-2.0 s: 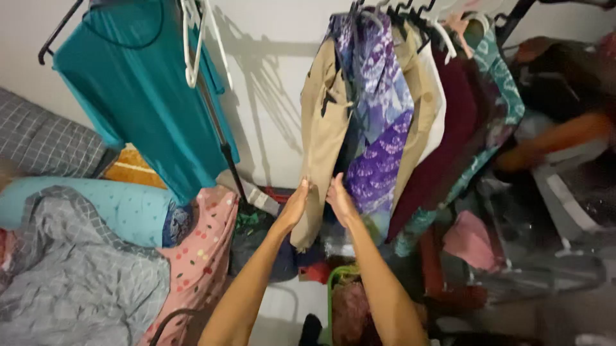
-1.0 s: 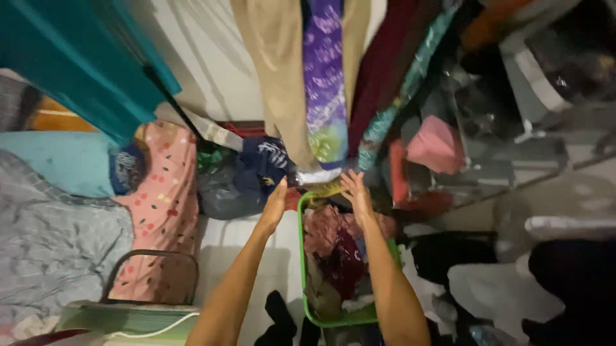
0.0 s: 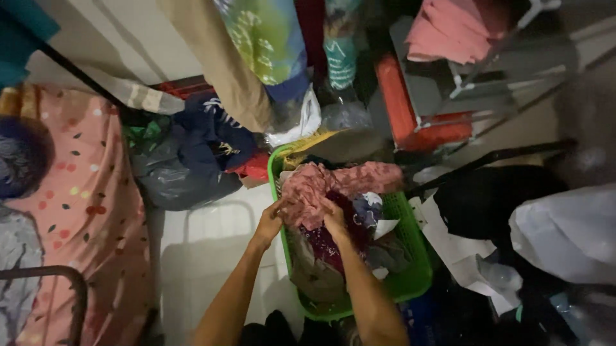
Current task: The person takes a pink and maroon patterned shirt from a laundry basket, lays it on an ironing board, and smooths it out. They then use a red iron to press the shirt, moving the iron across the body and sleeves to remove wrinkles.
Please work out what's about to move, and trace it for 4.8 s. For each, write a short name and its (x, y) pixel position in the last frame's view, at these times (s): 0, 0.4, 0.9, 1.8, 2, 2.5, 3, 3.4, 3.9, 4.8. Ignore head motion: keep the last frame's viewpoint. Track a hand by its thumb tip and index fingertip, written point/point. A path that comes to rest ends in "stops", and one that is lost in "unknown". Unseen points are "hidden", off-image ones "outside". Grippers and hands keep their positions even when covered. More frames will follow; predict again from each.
pink and maroon patterned shirt: (325, 200) (326, 198) (314, 224) (292, 231) (290, 237) (251, 256) outside outside outside outside
left hand: (285, 210)/(289, 198) (285, 217)/(287, 202) (280, 208)/(271, 188) (262, 183)/(265, 186) (260, 195)/(265, 195) (139, 263)/(138, 262) outside outside outside outside
right hand: (321, 210)/(322, 197) (308, 224)/(310, 208) (294, 187)/(293, 181) (294, 184)/(296, 181) (285, 201)/(299, 200) (281, 226)/(283, 220) outside outside outside outside

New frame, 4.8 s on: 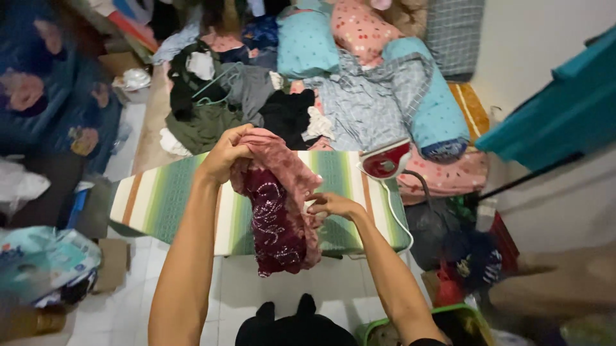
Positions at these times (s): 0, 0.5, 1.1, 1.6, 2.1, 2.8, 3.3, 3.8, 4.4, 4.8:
pink and maroon patterned shirt: (276, 200) (253, 206) (267, 197) (293, 215) (295, 217) (297, 216) (305, 235) (295, 224) (307, 227) (298, 225)
left hand: (254, 153)/(257, 142) (201, 156)/(197, 148) (198, 166)/(203, 142) (250, 209)/(247, 208) (269, 195)/(265, 196) (281, 205)/(273, 206) (272, 232)/(273, 235) (243, 186)/(245, 190) (278, 229)/(276, 231) (261, 212)/(262, 209)
right hand: (308, 211)/(306, 201) (297, 224)/(296, 229) (339, 154)/(342, 162) (332, 156)/(331, 156) (343, 189)/(347, 186) (336, 196)/(340, 190) (334, 196)/(335, 198) (342, 193)/(338, 190) (353, 179)/(351, 176) (345, 196)/(342, 190)

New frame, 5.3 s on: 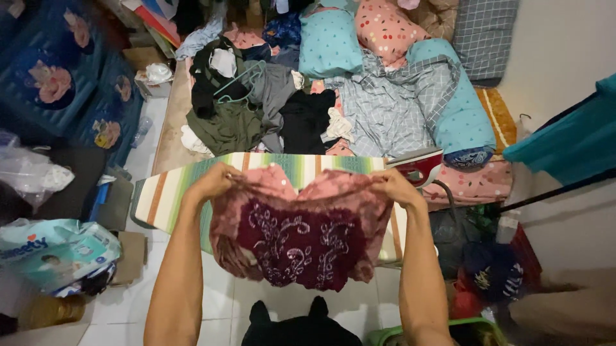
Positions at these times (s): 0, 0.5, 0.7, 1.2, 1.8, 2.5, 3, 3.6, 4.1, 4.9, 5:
pink and maroon patterned shirt: (300, 226) (310, 215) (312, 218) (304, 215) (302, 213) (305, 212) (307, 211) (304, 211) (305, 210) (299, 210) (299, 210)
left hand: (231, 187)/(243, 183) (267, 199)/(261, 203) (274, 229)/(265, 235) (265, 218)/(263, 219) (241, 226)/(231, 212) (203, 185)/(201, 183) (268, 223)/(258, 234) (260, 235)/(255, 239) (271, 241)/(261, 248) (223, 234)/(225, 230) (224, 235)/(225, 234)
right hand: (373, 189)/(367, 186) (353, 195)/(356, 181) (352, 220)/(354, 220) (346, 236)/(355, 238) (356, 228)/(359, 232) (352, 226)/(355, 228) (354, 227)/(358, 228) (341, 244)/(352, 240) (362, 231)/(363, 237) stops

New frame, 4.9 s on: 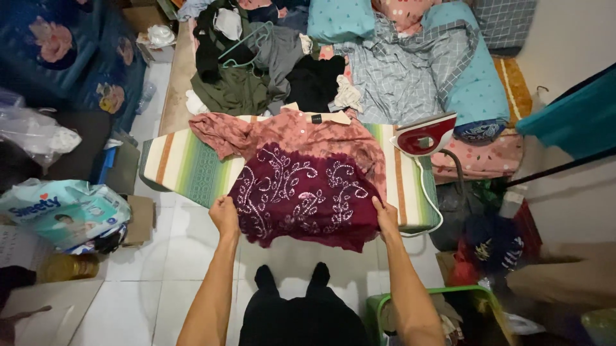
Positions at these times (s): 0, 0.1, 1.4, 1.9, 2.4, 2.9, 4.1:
left hand: (231, 200)/(232, 197) (232, 202)/(232, 201) (247, 192)/(239, 191) (247, 174)/(240, 177) (251, 163)/(245, 166) (223, 167)/(217, 168) (239, 205)/(236, 210)
right hand: (370, 197)/(369, 200) (370, 198)/(370, 202) (419, 178)/(414, 184) (376, 183)/(378, 179) (368, 171)/(369, 165) (370, 165)/(370, 155) (366, 202)/(373, 202)

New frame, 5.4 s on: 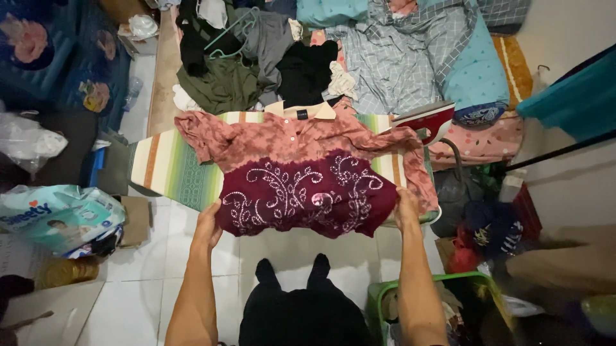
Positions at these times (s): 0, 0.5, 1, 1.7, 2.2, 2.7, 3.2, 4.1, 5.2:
pink and maroon patterned shirt: (302, 170) (299, 171) (299, 168) (294, 160) (292, 166) (289, 150) (292, 146) (295, 134) (291, 142)
left hand: (220, 198)/(222, 202) (229, 206)/(226, 216) (224, 199)/(217, 207) (225, 178)/(218, 180) (220, 157)/(212, 161) (216, 140)/(202, 139) (255, 144)/(254, 130) (274, 91)/(267, 78) (259, 97)/(256, 96)
right hand: (397, 187)/(397, 188) (372, 197)/(376, 200) (377, 196)/(383, 196) (357, 164)/(362, 165) (364, 156)/(369, 155) (355, 142)/(359, 139) (326, 139)/(330, 132) (315, 87)/(309, 76) (325, 89)/(324, 86)

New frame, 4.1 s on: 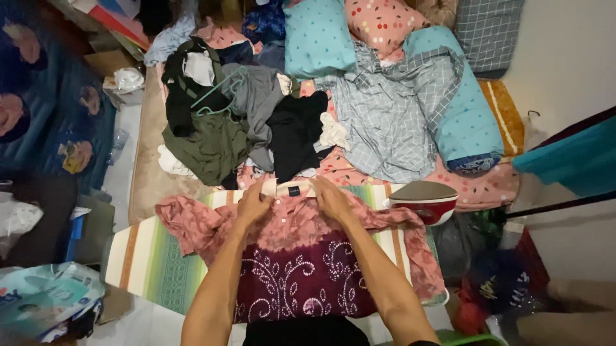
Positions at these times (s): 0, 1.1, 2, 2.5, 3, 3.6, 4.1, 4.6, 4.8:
left hand: (272, 197)/(263, 179) (255, 195)/(251, 190) (265, 200)/(260, 196) (257, 177)/(256, 180) (280, 197)/(285, 192) (281, 198)/(281, 195) (280, 198)/(279, 199) (282, 204)/(284, 201) (280, 204)/(283, 205)
right hand: (317, 194)/(310, 181) (327, 185)/(326, 181) (326, 184)/(330, 180) (317, 176)/(319, 172) (305, 198)/(297, 191) (297, 200)/(298, 199) (292, 200)/(290, 198) (287, 198)/(282, 194) (291, 201)/(282, 194)

